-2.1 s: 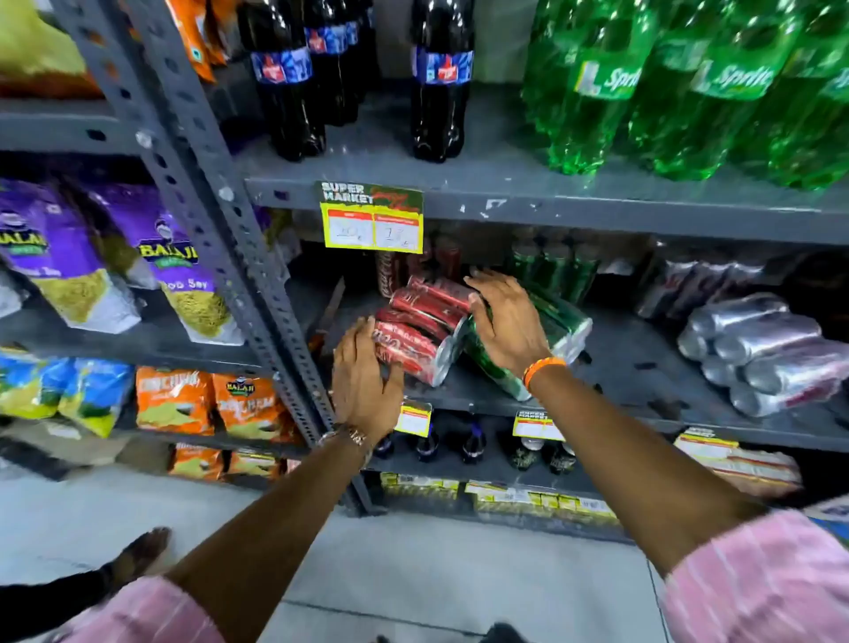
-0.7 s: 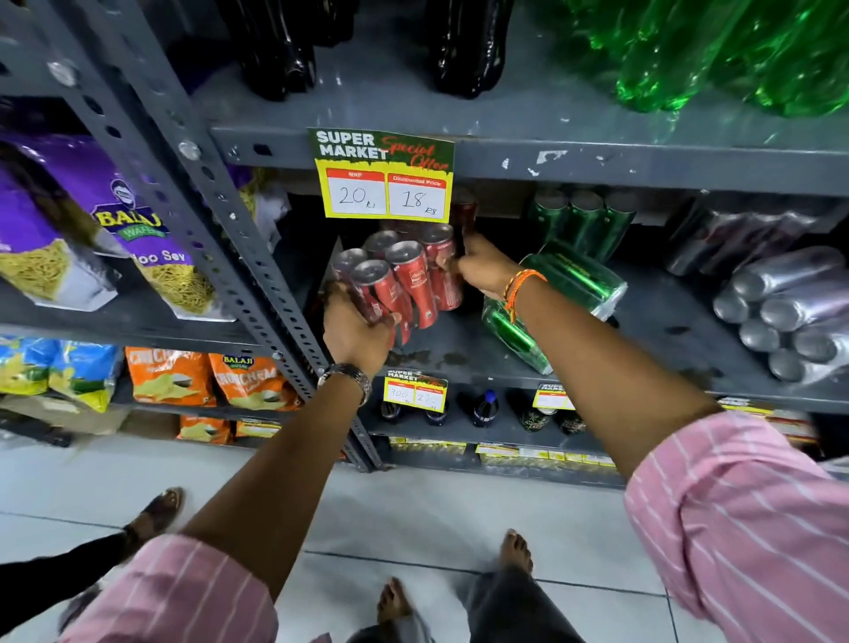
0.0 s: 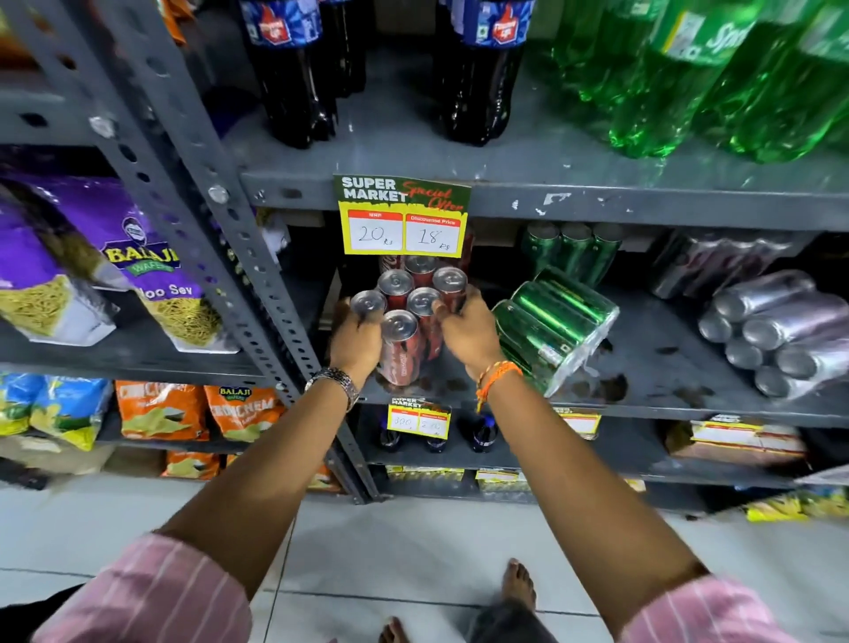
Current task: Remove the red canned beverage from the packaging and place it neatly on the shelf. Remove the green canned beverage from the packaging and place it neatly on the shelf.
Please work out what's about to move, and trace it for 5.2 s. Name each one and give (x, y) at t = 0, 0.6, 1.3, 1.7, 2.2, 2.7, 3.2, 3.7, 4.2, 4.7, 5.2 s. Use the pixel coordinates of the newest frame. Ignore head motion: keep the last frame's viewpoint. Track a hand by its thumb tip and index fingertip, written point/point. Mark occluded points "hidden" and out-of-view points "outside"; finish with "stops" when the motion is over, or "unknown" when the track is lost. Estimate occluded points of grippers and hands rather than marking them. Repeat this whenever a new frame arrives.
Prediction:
red Coca-Cola can six-pack: (409, 316) (431, 327) (424, 318) (422, 330) (416, 332) (381, 337) stops
green Sprite can six-pack: (553, 329) (553, 329) (553, 329) (553, 329) (553, 329) (546, 332) (538, 333) (579, 304) (584, 328) (594, 336) (594, 334)
left hand: (375, 307)/(377, 311) (396, 315)/(400, 319) (391, 252)/(398, 268) (368, 295)/(378, 314) (368, 317)/(359, 310) (552, 349)/(543, 342) (556, 326)/(542, 332) (593, 323)/(566, 305) (589, 364)/(553, 331) (584, 316)/(547, 285) (567, 305)/(567, 303)
right hand: (436, 306)/(446, 291) (446, 293)/(448, 286) (402, 358)/(467, 309) (465, 355)/(463, 286) (470, 355)/(460, 280) (578, 288)/(586, 278) (557, 290)/(569, 286) (632, 284)/(626, 284) (637, 345)/(648, 325) (654, 346)/(673, 325) (663, 338)/(663, 322)

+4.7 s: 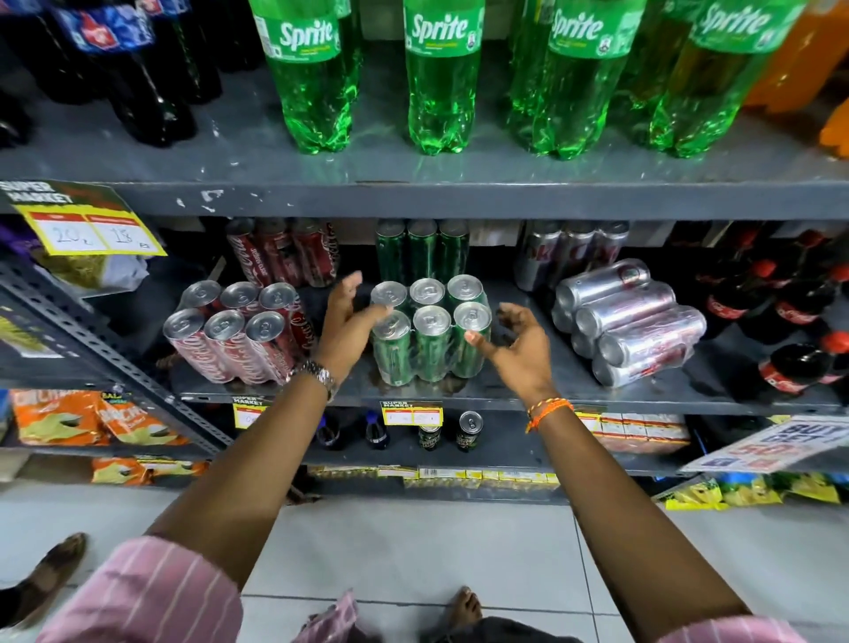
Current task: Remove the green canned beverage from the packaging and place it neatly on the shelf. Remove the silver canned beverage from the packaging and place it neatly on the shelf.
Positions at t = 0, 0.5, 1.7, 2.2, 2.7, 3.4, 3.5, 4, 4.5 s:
green Sprite can six-pack: (430, 329) (431, 327) (428, 320) (413, 322) stops
silver Diet Coke can six-pack: (629, 322) (629, 322) (629, 322) (629, 322) (629, 322) (624, 323) (621, 324) (606, 329) (613, 310)
left hand: (387, 308)/(364, 279) (381, 299)/(390, 297) (403, 253)/(415, 271) (356, 312)/(365, 306) (361, 311)/(365, 297) (613, 288)/(597, 274) (630, 284)/(606, 278) (634, 279)/(585, 286) (604, 286)/(587, 274)
right hand: (464, 336)/(497, 315) (477, 328)/(485, 312) (455, 337)/(475, 325) (466, 298)/(461, 286) (477, 294)/(474, 284) (666, 328)/(675, 351) (659, 327)/(658, 353) (661, 304)/(660, 340) (658, 300)/(677, 316)

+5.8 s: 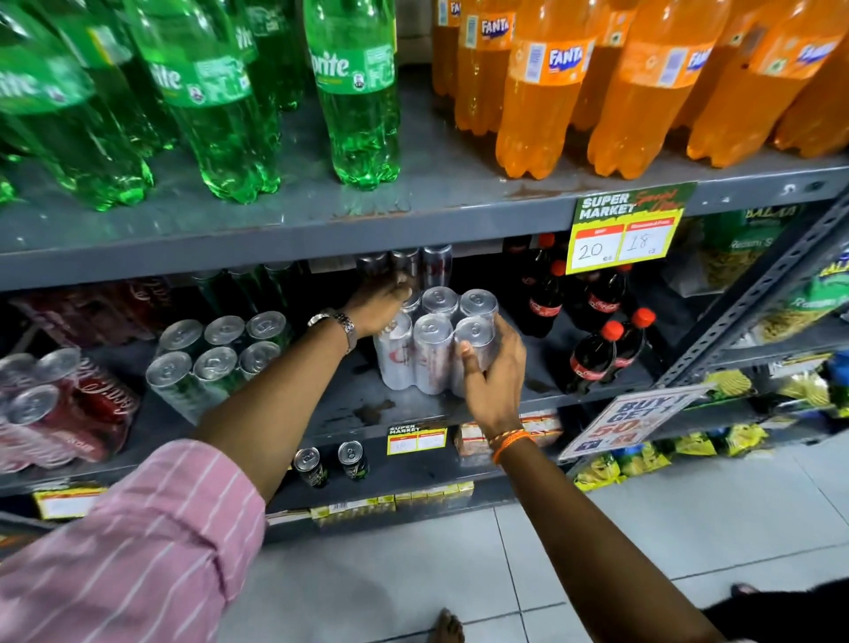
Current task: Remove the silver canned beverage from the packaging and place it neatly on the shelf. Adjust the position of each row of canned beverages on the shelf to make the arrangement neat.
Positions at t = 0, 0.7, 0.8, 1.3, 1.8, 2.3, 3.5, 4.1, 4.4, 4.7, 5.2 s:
green Sprite can six-pack: (216, 363) (216, 363) (216, 363) (216, 363) (216, 363) (216, 363) (216, 363) (216, 363) (228, 372) (229, 380) (230, 381)
left hand: (407, 290)/(416, 296) (438, 276)/(445, 274) (457, 279)/(463, 271) (437, 272)/(434, 268) (366, 321)/(374, 332) (405, 380)/(385, 346) (410, 392)/(380, 362) (203, 428)/(159, 397) (205, 413)/(183, 381) (207, 420)/(183, 396) (204, 420)/(180, 388)
right hand: (465, 343)/(493, 318) (413, 365)/(438, 343) (412, 371)/(436, 346) (443, 367)/(468, 338) (476, 317)/(475, 291) (453, 367)/(470, 346) (457, 368)/(474, 344) (261, 398)/(292, 360) (253, 390)/(278, 367) (263, 398)/(280, 371) (260, 402)/(287, 371)

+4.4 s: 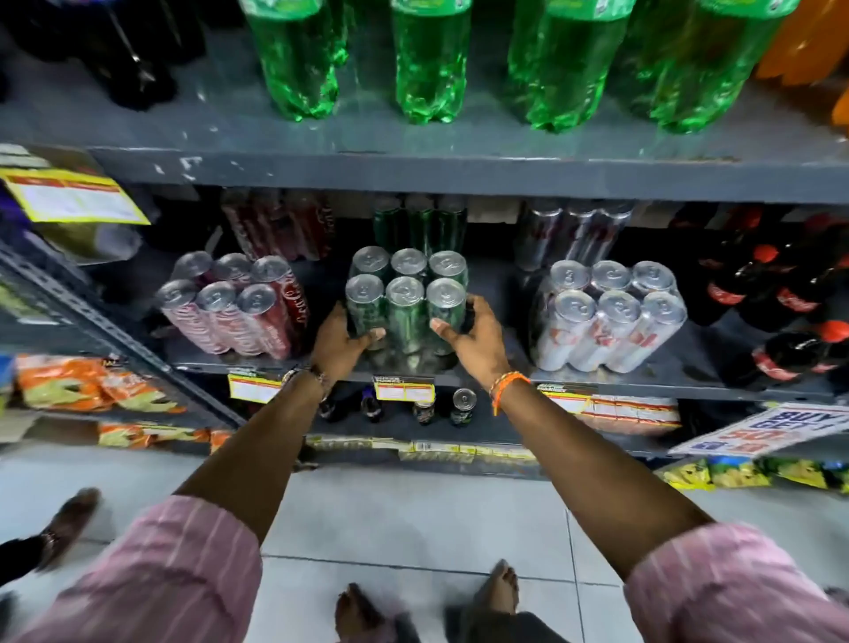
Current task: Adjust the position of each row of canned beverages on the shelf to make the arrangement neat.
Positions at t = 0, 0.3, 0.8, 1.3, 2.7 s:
red Coca-Cola can six-pack: (233, 305) (233, 305) (233, 305) (233, 305) (269, 307)
left hand: (382, 335)/(361, 303) (387, 342)/(362, 316) (384, 341)/(362, 308) (330, 342)/(306, 309) (199, 343)/(186, 315)
right hand: (431, 322)/(451, 305) (438, 332)/(453, 309) (435, 334)/(456, 311) (401, 326)/(437, 295) (268, 334)/(282, 313)

